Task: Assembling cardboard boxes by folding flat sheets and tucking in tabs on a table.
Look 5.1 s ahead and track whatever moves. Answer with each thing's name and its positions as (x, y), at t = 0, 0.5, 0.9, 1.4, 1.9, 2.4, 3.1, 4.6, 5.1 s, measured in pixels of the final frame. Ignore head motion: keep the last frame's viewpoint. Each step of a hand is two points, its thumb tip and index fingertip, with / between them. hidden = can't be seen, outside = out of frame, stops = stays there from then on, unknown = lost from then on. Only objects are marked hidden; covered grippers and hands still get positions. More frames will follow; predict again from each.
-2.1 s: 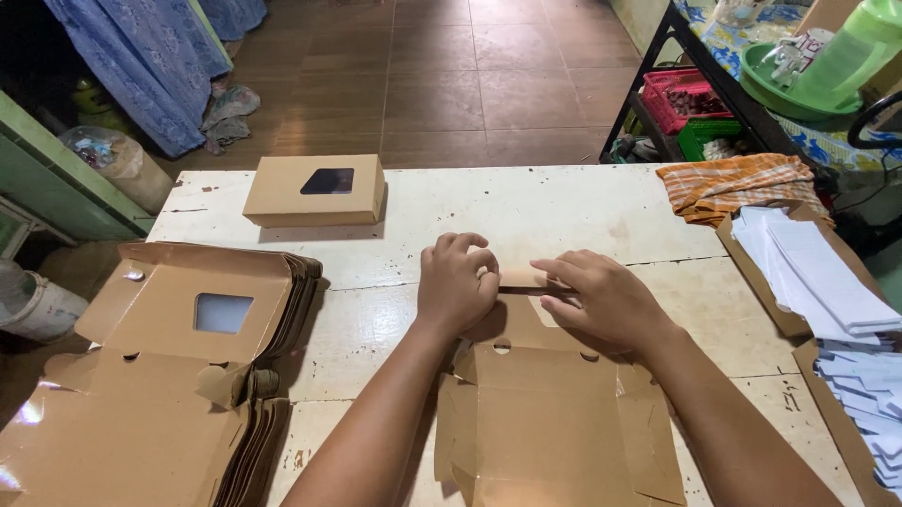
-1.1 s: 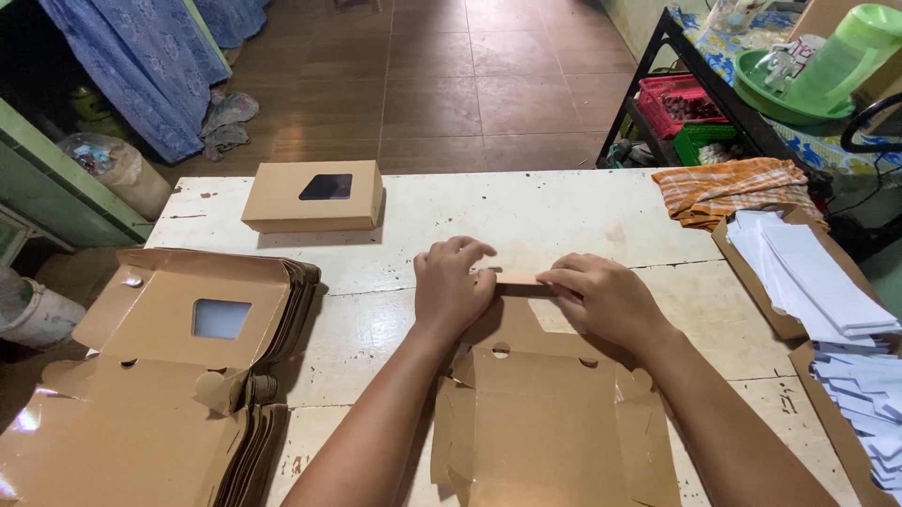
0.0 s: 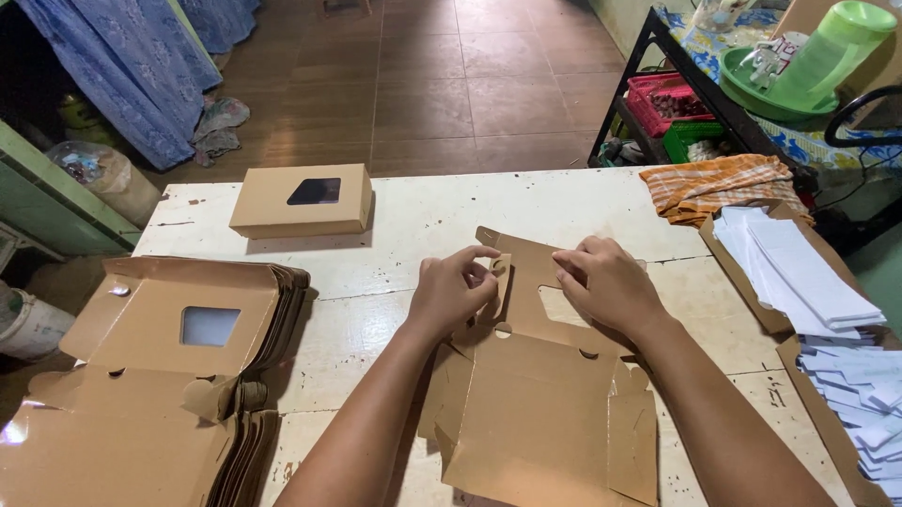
brown cardboard box blank with window: (544, 373) (546, 375) (545, 376) (540, 374) (529, 369) (534, 341) (535, 340) (535, 327) (542, 316)
left hand: (490, 283)/(499, 258) (497, 299)/(503, 268) (496, 301)/(502, 269) (480, 299)/(479, 248) (458, 295)/(454, 268) (489, 299)/(499, 261) (490, 324)/(502, 286) (467, 287)/(443, 249) (488, 283)/(491, 262)
right hand: (558, 274)/(558, 260) (550, 282)/(545, 268) (547, 287)/(542, 275) (522, 335)/(524, 302) (521, 397)/(509, 309) (513, 341)/(526, 271) (512, 335)/(526, 268) (509, 355)/(519, 270) (512, 337)/(531, 260)

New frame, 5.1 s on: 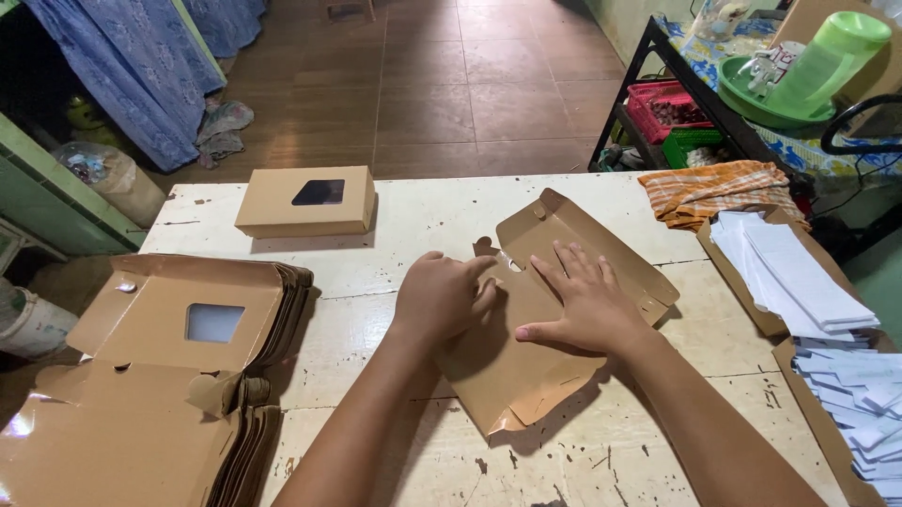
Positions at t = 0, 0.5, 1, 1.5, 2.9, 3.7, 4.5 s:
left hand: (488, 283)/(491, 262) (479, 314)/(492, 276) (459, 338)/(491, 279) (454, 276)/(484, 235) (452, 296)/(430, 294) (444, 302)/(435, 293) (421, 269)/(408, 235)
right hand: (511, 336)/(531, 261) (512, 336)/(532, 259) (512, 336)/(532, 260) (512, 335)/(533, 261) (522, 317)/(538, 261) (521, 387)/(513, 296) (513, 398)/(493, 309)

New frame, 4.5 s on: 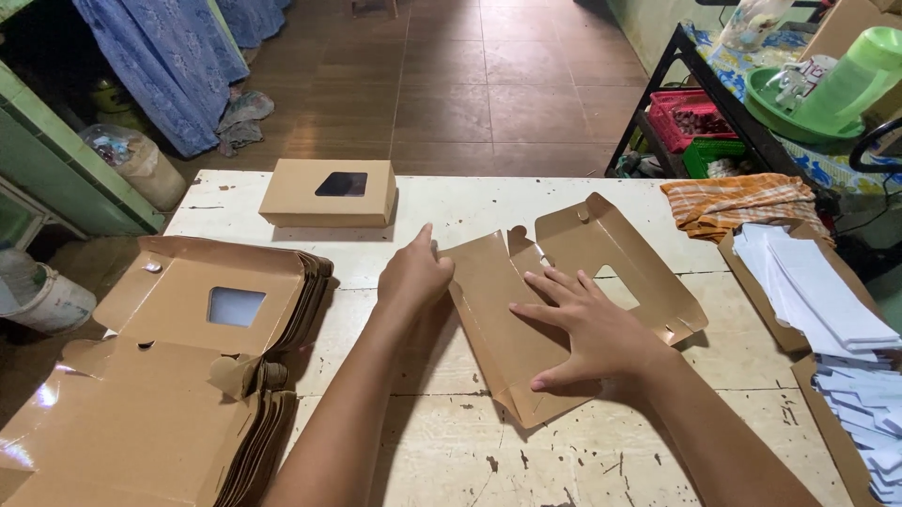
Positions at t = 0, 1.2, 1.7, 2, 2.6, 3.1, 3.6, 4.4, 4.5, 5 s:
brown cardboard box blank with window: (555, 310) (560, 309) (561, 307) (559, 306) (573, 295) (579, 291) (575, 293) (576, 294) (576, 291) (593, 278)
left hand: (440, 265)/(428, 230) (506, 356)/(508, 270) (505, 355)/(510, 304) (485, 352)/(500, 303) (492, 286)/(477, 269) (542, 302)/(545, 289) (530, 315)/(539, 299) (523, 320)/(538, 302) (524, 322)/(539, 293) (536, 305)/(552, 274)
right hand: (527, 398)/(509, 309) (544, 360)/(516, 307) (541, 360)/(512, 302) (564, 318)/(534, 274) (554, 312)/(529, 290) (555, 334)/(558, 266) (563, 348)/(564, 291) (567, 365)/(564, 316) stops

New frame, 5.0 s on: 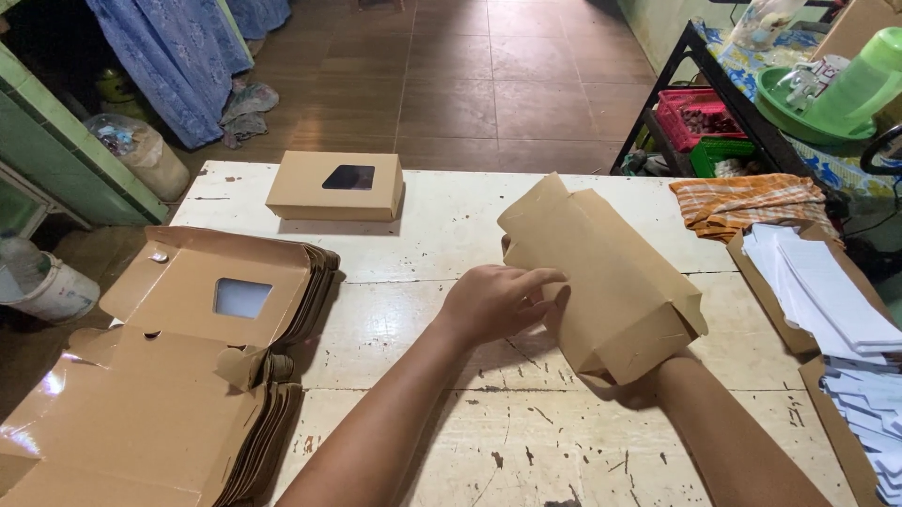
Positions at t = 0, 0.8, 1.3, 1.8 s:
left hand: (545, 305)/(562, 275) (537, 318)/(560, 288) (536, 316)/(559, 291) (519, 263)/(529, 247)
right hand: (574, 366)/(570, 323) (567, 363)/(561, 330) (556, 338)/(548, 306) (553, 330)/(543, 303)

